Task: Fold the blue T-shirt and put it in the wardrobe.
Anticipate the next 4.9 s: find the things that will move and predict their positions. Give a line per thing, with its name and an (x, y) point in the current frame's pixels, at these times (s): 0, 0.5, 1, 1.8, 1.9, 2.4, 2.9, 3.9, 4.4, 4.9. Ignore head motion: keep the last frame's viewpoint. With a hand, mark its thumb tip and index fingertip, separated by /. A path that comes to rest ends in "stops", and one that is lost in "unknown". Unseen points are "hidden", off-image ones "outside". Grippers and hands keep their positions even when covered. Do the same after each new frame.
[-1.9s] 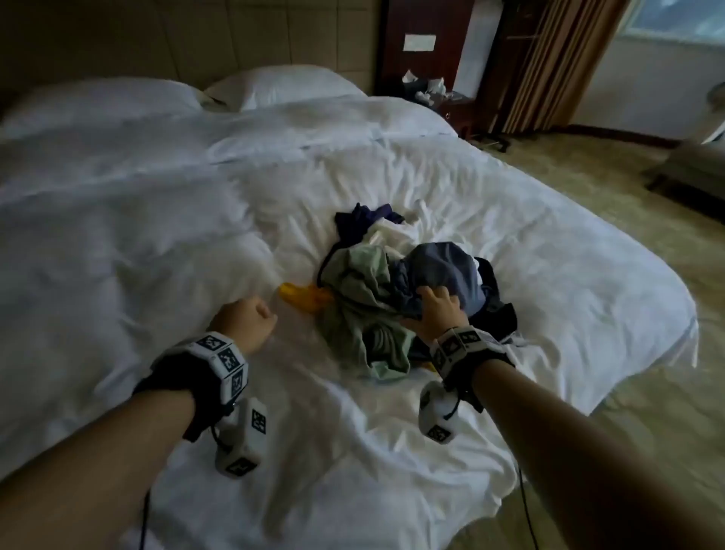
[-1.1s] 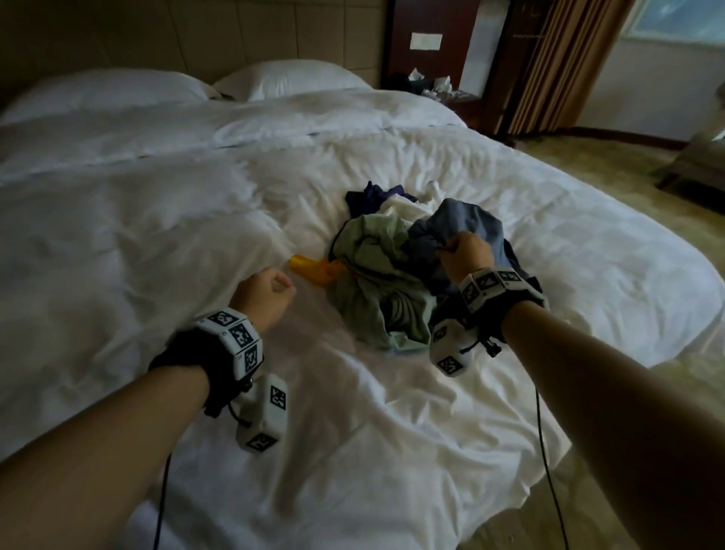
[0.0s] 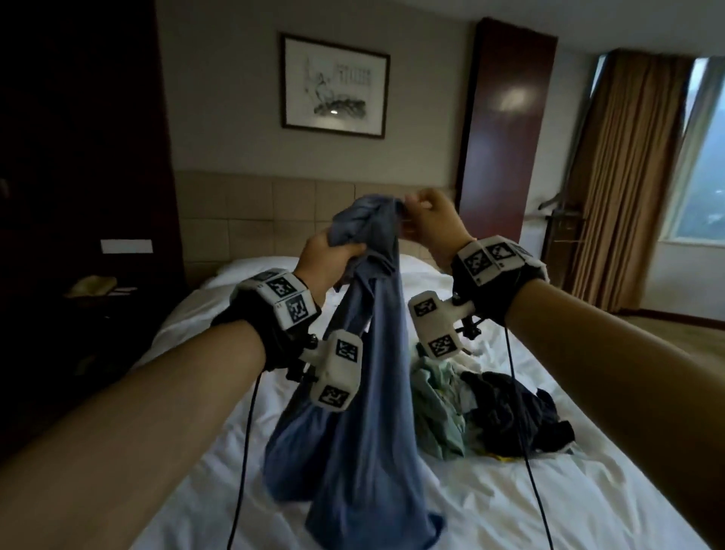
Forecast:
blue T-shirt: (368, 374) (266, 376) (271, 349) (227, 403) (228, 408) (245, 408) (265, 395) (269, 491) (286, 493) (291, 542)
left hand: (362, 246)/(361, 244) (271, 253)/(259, 247) (197, 231)/(201, 223) (188, 225)/(200, 221) (181, 257)/(187, 242) (130, 239)/(138, 244) (131, 205)/(94, 239) (139, 271)/(121, 309) (210, 351)/(198, 372) (232, 401)/(218, 416)
right hand: (400, 196)/(405, 204) (270, 227)/(276, 229) (317, 213)/(331, 217) (287, 324)/(282, 324) (304, 286)/(300, 286) (347, 250)/(335, 248) (370, 203)/(374, 221) (357, 285)/(384, 303) (345, 347)/(356, 358) (342, 397)/(352, 407)

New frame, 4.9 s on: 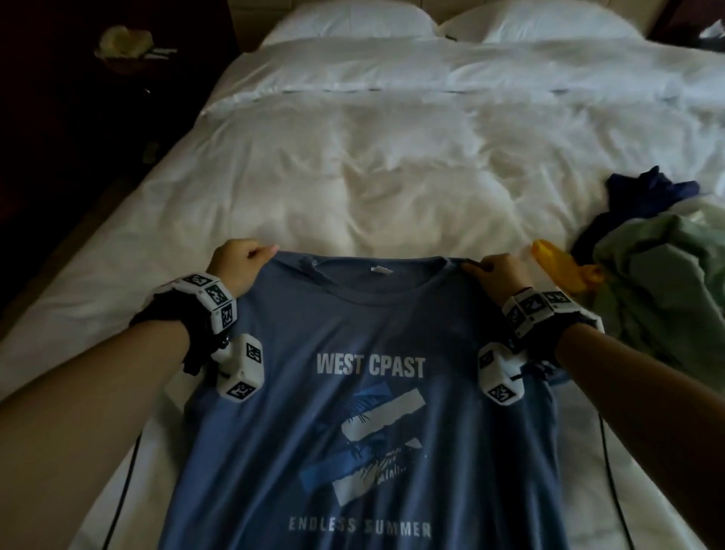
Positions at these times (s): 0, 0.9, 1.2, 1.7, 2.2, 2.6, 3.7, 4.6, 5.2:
blue T-shirt: (362, 454) (364, 484) (366, 485) (371, 478) (373, 483) (373, 484) (371, 479) (361, 488) (360, 509)
left hand: (273, 246)/(251, 269) (184, 333)/(181, 336) (131, 326)/(135, 331) (143, 378)/(156, 363) (160, 337)/(133, 297) (380, 345)/(355, 314) (385, 366)/(350, 319) (198, 421)/(174, 412) (209, 523)/(178, 506)
right hand: (463, 263)/(481, 285) (307, 353)/(323, 330) (316, 340)/(332, 329) (322, 351)/(339, 323) (368, 324)/(379, 326) (530, 334)/(551, 336) (451, 351)/(458, 298) (547, 417)/(573, 400) (525, 536)/outside

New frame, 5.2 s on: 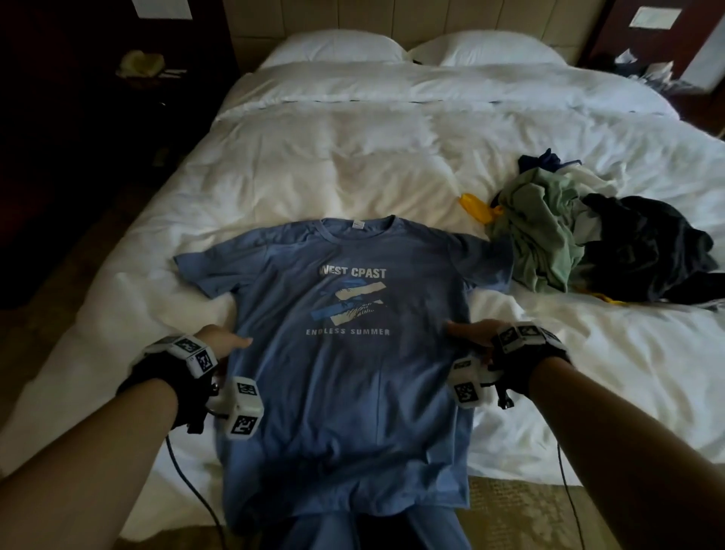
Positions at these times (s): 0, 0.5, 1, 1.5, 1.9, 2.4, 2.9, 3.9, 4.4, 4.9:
blue T-shirt: (349, 352) (351, 352) (352, 352) (351, 352) (351, 354) (353, 350) (351, 351) (348, 358) (303, 342) (302, 348)
left hand: (256, 350)/(232, 352) (238, 365)/(231, 369) (217, 299)/(218, 312) (216, 279)/(226, 286) (214, 285)/(199, 283) (333, 268)/(311, 264) (334, 276)/(326, 269) (309, 273)/(327, 266) (220, 225)/(243, 211) (221, 249)/(213, 254)
right hand: (440, 330)/(457, 349) (476, 359)/(486, 350) (381, 281)/(396, 287) (347, 292)/(370, 272) (394, 266)/(409, 270) (492, 270)/(520, 287) (459, 246)/(464, 254) (377, 302)/(374, 291) (281, 254)/(278, 240) (299, 239)/(300, 242)

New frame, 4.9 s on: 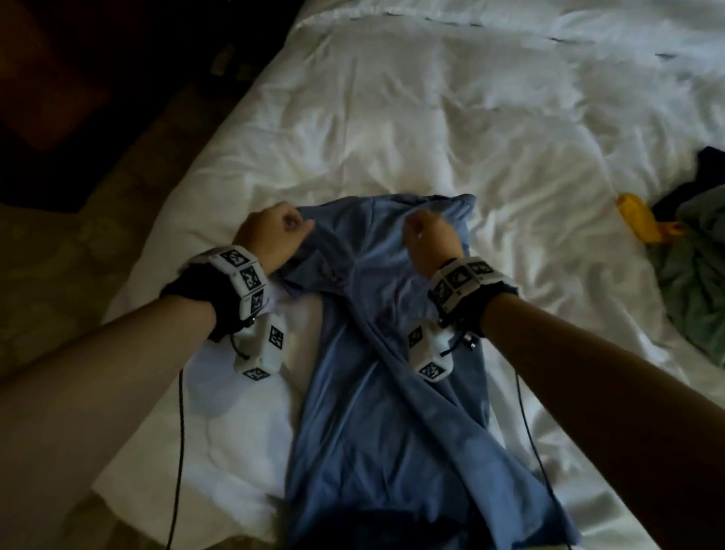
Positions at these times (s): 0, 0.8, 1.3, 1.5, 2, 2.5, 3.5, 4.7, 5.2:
blue T-shirt: (391, 369) (399, 346) (401, 347) (401, 342) (400, 331) (394, 339) (398, 430) (393, 380) (389, 387)
left hand: (310, 223)/(297, 225) (296, 206)/(301, 203) (313, 243)/(287, 234) (305, 239)/(290, 238) (303, 216)/(293, 194) (317, 252)/(307, 241) (295, 391)/(291, 402) (330, 430)/(340, 423) (308, 518)/(329, 493)
right hand: (410, 226)/(406, 227) (451, 200)/(442, 192) (424, 214)/(437, 226) (451, 202)/(451, 203) (454, 203)/(466, 204) (440, 240)/(447, 239) (377, 454)/(396, 474) (437, 336)/(436, 342) (436, 328)/(468, 324)

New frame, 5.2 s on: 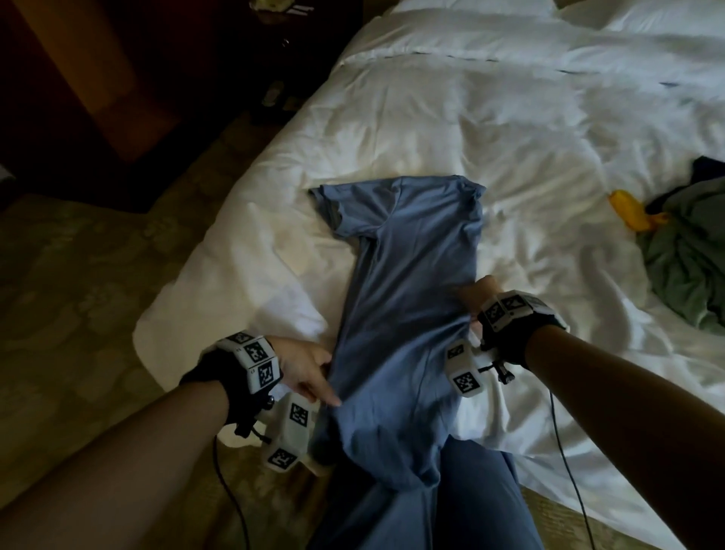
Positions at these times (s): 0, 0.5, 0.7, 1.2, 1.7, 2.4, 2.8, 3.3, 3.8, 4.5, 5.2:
blue T-shirt: (402, 323) (400, 328) (402, 326) (406, 307) (411, 284) (407, 288) (406, 286) (411, 277) (407, 282) (407, 302) (399, 327)
left hand: (334, 405)/(351, 393) (304, 434)/(292, 440) (319, 375)/(307, 387) (353, 221)/(352, 231) (342, 177)/(340, 179) (333, 194)/(329, 189) (337, 210)/(338, 195) (414, 199)/(409, 201) (380, 186)/(384, 187) (347, 220)/(363, 214) (377, 242)/(373, 240)
right hand: (444, 288)/(473, 290) (448, 304)/(471, 297) (445, 290)/(463, 284) (457, 229)/(459, 247) (473, 179)/(469, 182) (463, 187)/(472, 192) (412, 221)/(422, 197) (463, 196)/(474, 197) (458, 190)/(457, 200) (499, 239)/(486, 225) (444, 239)/(451, 259)

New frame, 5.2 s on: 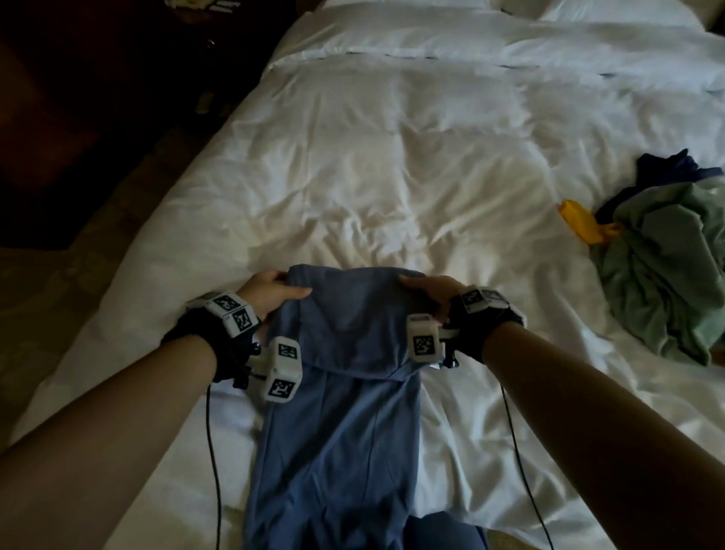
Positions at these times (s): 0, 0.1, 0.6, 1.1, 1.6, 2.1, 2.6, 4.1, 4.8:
blue T-shirt: (343, 391) (345, 388) (351, 338) (353, 333) (343, 380) (344, 381) (345, 378) (373, 341) (364, 338)
left hand: (310, 292)/(307, 287) (307, 289)/(305, 279) (318, 228)/(310, 214) (302, 236)/(304, 211) (271, 325)/(287, 318) (341, 321)/(334, 289) (326, 320)/(317, 286) (329, 325)/(312, 305) (318, 317)/(323, 309)
right hand: (386, 280)/(399, 295) (392, 278)/(398, 285) (409, 227)/(413, 222) (431, 237)/(421, 224) (426, 337)/(405, 331) (370, 334)/(378, 291) (389, 307)/(396, 292) (424, 324)/(435, 330) (412, 317)/(412, 322)

